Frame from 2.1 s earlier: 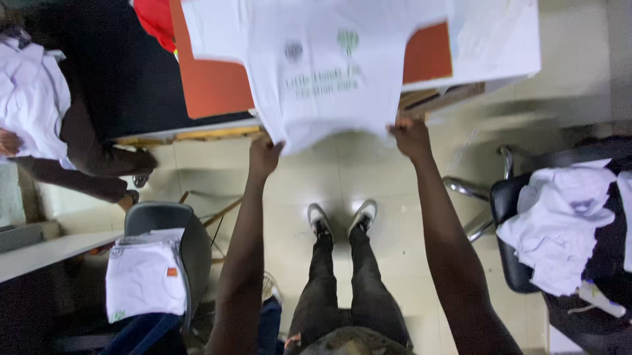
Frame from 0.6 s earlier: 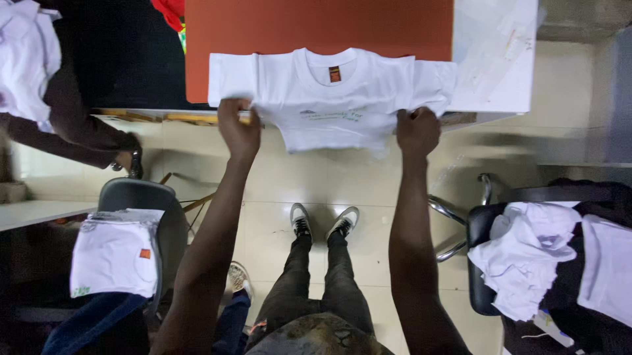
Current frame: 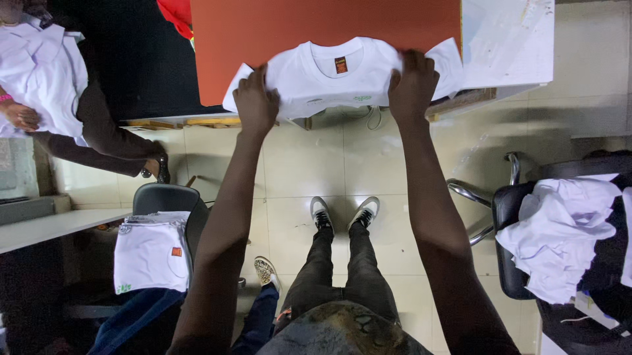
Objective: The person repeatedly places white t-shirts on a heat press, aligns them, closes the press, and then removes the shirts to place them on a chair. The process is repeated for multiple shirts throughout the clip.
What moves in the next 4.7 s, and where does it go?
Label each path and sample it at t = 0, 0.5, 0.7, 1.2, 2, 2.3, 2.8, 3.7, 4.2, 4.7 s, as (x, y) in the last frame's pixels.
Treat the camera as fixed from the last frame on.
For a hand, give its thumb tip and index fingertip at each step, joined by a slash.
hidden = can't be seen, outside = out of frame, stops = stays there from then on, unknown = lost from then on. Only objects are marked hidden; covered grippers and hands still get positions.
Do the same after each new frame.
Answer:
white printed t-shirt: (338, 84) (403, 122) (445, 148) (528, 213) outside outside outside outside outside outside
white printed t-shirt: hidden hidden hidden hidden hidden hidden outside outside outside (566, 226)
left hand: (273, 93)/(265, 65) (348, 122)/(353, 109) (428, 115)/(434, 105) (563, 163)/(570, 157) outside outside outside outside outside (533, 228)/(559, 221)
right hand: (395, 73)/(401, 53) (490, 136)/(491, 135) (555, 178)/(554, 179) outside outside outside outside outside outside (536, 233)/(546, 235)

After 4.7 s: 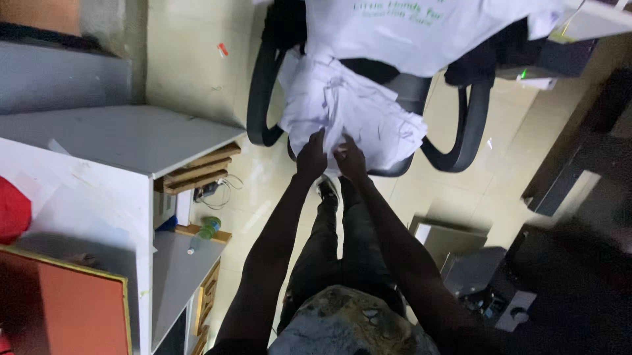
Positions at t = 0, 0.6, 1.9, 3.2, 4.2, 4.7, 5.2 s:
white printed t-shirt: (336, 116) (358, 112) (312, 136) (149, 307) (155, 299) (178, 311) (182, 301)
orange heat press platen: (61, 306) (61, 306) (61, 306) (88, 349) outside outside outside
left hand: (324, 155)/(324, 128) (346, 144)/(343, 122) (295, 154)/(293, 138) outside outside outside outside
right hand: (333, 151)/(342, 133) (361, 130)/(366, 146) (328, 143)/(322, 149) (113, 278)/(127, 277) (122, 272)/(132, 274) (150, 277)/(159, 280) (157, 267)/(168, 271)

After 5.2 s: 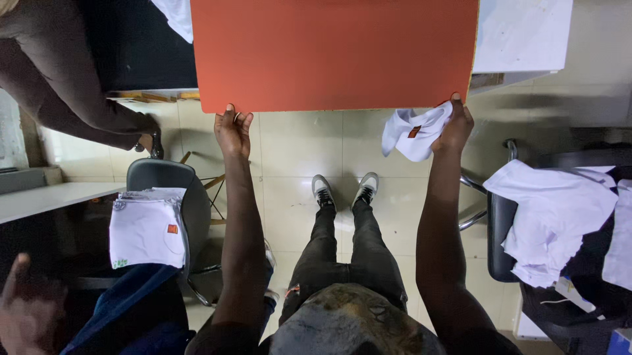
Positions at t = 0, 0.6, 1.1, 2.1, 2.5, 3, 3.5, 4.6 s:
white printed t-shirt: (415, 133) (404, 152) (344, 162) (335, 151) (343, 133) (347, 113) (349, 110) (338, 57)
left hand: (230, 106)/(230, 110) (248, 115)/(249, 120) (328, 164)/(328, 161) (267, 142)/(257, 142) (236, 127)/(242, 119) (200, 113)/(208, 87) (219, 107)/(212, 91) (274, 76)/(265, 70)
right hand: (454, 97)/(450, 111) (424, 115)/(418, 120) (360, 128)/(363, 133) (409, 143)/(415, 133) (452, 124)/(458, 124) (492, 114)/(478, 99) (475, 119)/(493, 96) (402, 85)/(413, 84)

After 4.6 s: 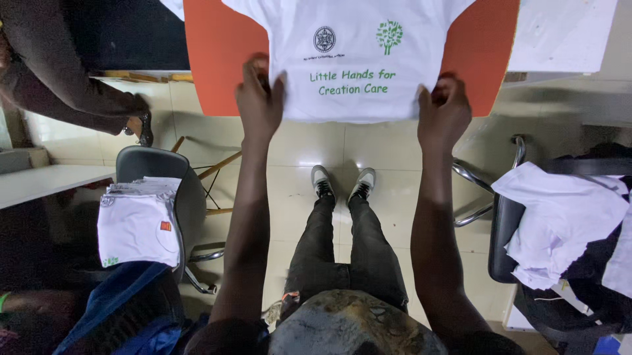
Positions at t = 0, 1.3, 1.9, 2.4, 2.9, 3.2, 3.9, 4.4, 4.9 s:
white printed t-shirt: (354, 54) (350, 29) (354, 21) (354, 16) (316, 50) stops
orange heat press platen: (351, 49) (348, 20) outside stops
left hand: (279, 74)/(268, 68) (271, 76)/(263, 82) (301, 78)/(293, 45) (295, 85)/(281, 54) unknown
right hand: (423, 87)/(436, 87) (426, 80)/(443, 68) (420, 74)/(434, 53) (409, 77)/(422, 60) unknown

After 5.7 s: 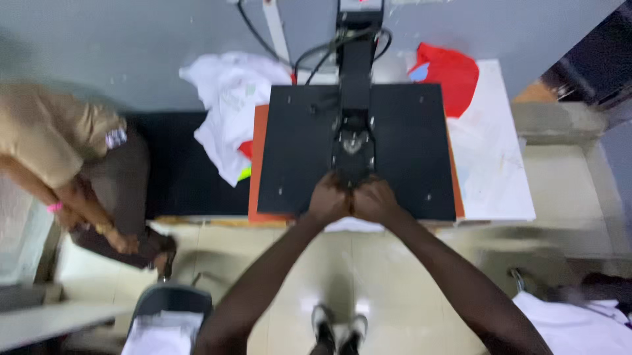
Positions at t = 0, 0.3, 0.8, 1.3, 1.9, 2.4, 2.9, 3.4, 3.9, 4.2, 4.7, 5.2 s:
left hand: (356, 192)/(350, 194) (353, 196)/(348, 195) (353, 192)/(347, 193) (356, 199)/(349, 196) (343, 158)/(337, 159) (329, 167)/(332, 177) (353, 131)/(345, 161) (356, 126)/(343, 148) (356, 128)/(342, 153) (351, 127)/(346, 139) (355, 139)/(349, 147) (358, 57)/(360, 48)
right hand: (346, 198)/(360, 204) (346, 200)/(362, 204) (338, 202)/(346, 179) (349, 204)/(352, 191) (336, 196)/(369, 151) (357, 168)/(354, 167) (353, 134)/(358, 159) (353, 129)/(359, 154) (352, 128)/(366, 144) (359, 132)/(367, 145) (346, 197)/(358, 181) (375, 59)/(394, 55)

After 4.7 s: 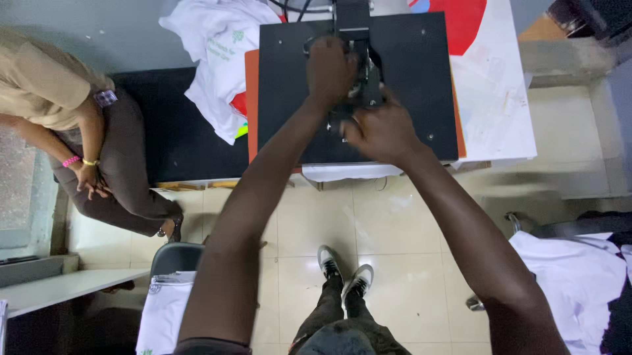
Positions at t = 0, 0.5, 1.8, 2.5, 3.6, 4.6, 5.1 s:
white printed t-shirt: (351, 173) (351, 173) (351, 173) (355, 115) (361, 157) (361, 175) (403, 199)
black heat press lid with handle: (355, 91) (347, 77) (352, 38) (372, 67) hidden hidden hidden
left hand: (351, 61)/(345, 71) outside outside (321, 151)/(310, 133) (309, 185)/(300, 179) (315, 167)/(308, 171) (358, 166)/(366, 164)
right hand: (344, 121)/(356, 105) outside outside (394, 147)/(401, 135) (406, 179)/(411, 172) (419, 165)/(415, 156) (464, 215)/(468, 199)

